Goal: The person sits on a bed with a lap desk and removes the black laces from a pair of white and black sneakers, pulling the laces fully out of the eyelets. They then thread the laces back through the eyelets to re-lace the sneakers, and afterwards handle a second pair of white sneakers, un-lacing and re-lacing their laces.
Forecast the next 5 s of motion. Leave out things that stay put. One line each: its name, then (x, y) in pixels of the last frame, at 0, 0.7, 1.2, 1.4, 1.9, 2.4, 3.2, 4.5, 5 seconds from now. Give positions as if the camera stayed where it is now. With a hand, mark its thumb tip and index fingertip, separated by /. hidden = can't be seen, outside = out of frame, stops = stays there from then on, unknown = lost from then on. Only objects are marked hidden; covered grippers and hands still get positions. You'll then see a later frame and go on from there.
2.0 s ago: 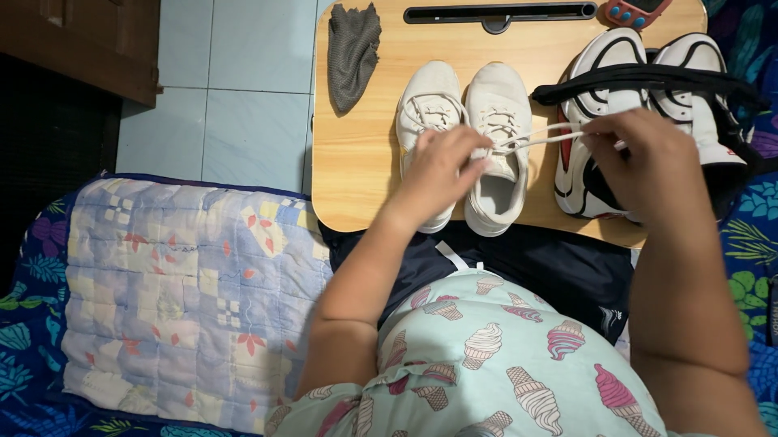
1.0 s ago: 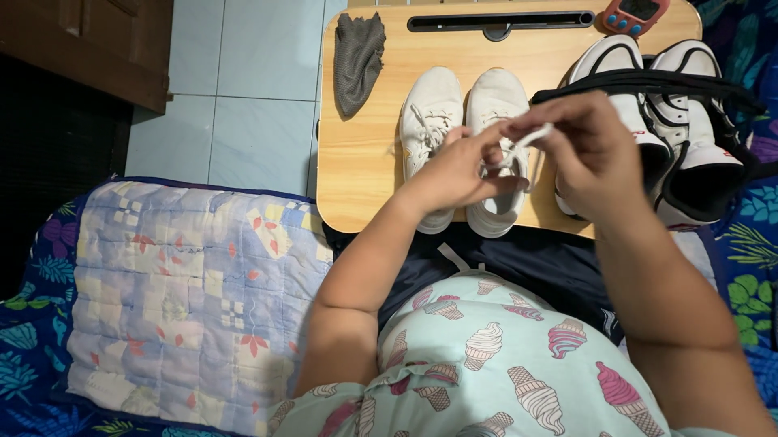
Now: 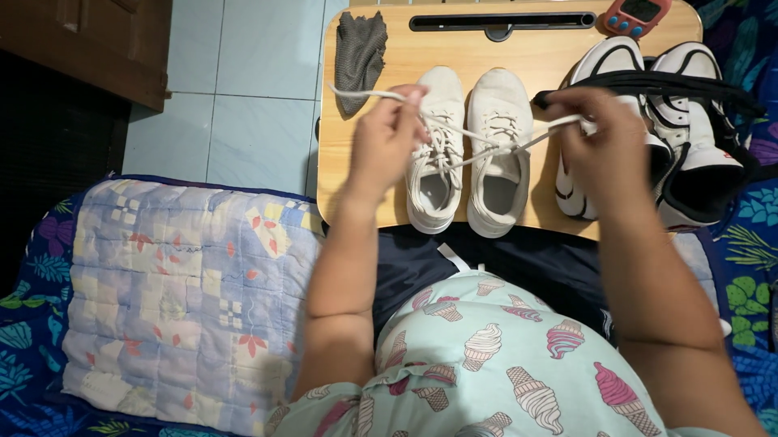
white shoelace: (525, 142) (524, 179) (504, 176) (507, 179) (510, 154) (510, 160) (511, 162) (511, 159) (500, 129)
white shoelace: (432, 127) (443, 157) (421, 138) stops
left hand: (417, 101)/(429, 96) (455, 117)/(455, 107) (510, 151)/(515, 151) (511, 147)/(513, 147) (515, 141)/(525, 133) (514, 137)/(510, 140) (509, 135)/(512, 145) (512, 140)/(502, 145) (479, 86)/(479, 92)
right hand: (554, 116)/(550, 100) (569, 200)/(540, 174) (567, 183)/(558, 164) (517, 177)/(535, 173) (517, 176)/(534, 177) stops

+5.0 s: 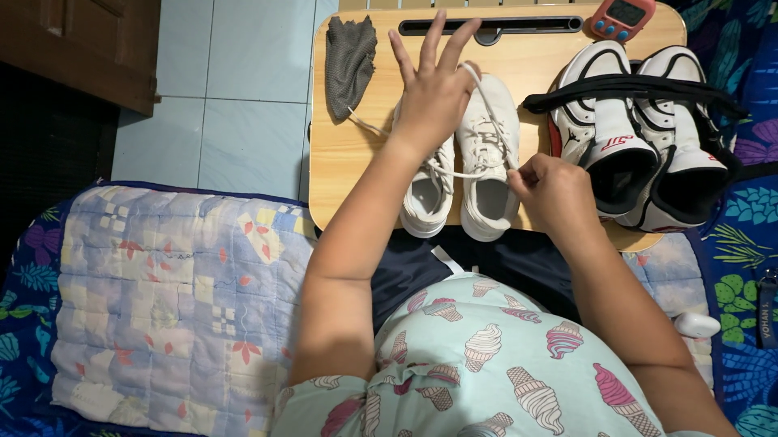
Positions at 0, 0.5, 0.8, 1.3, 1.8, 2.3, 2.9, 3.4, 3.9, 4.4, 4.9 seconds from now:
white shoelace: (491, 127) (499, 158) (500, 157) (495, 142) (502, 156) (502, 139) (485, 138) (482, 170) (477, 164) (479, 164) (485, 149)
left hand: (470, 85)/(470, 91) (518, 141)/(519, 144) (506, 134)/(502, 138) (498, 109)/(500, 112) (504, 142)/(502, 150) (522, 114)/(520, 107) (520, 201)/(544, 182) (467, 164)/(464, 158) (481, 177)/(471, 173) stops
right hand: (508, 176)/(526, 179) (505, 175)/(523, 177) (505, 175)/(523, 179) (506, 176)/(524, 180) (506, 177)/(524, 180) (504, 176)/(524, 178) (530, 163)/(520, 153) (497, 161)/(490, 147) (486, 152)/(487, 141) (492, 159)/(476, 146) (502, 130)/(501, 118)

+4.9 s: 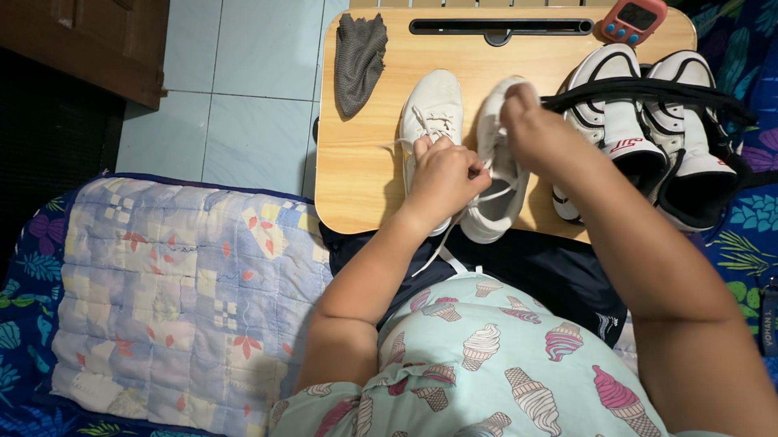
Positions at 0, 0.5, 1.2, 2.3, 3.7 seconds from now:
white shoelace: (494, 148) (493, 160) (491, 142) (490, 143) (500, 128)
right hand: (511, 130)/(511, 117) (509, 151)/(488, 139) (513, 152)/(487, 138) (506, 151)/(491, 137) (505, 152)/(497, 139)

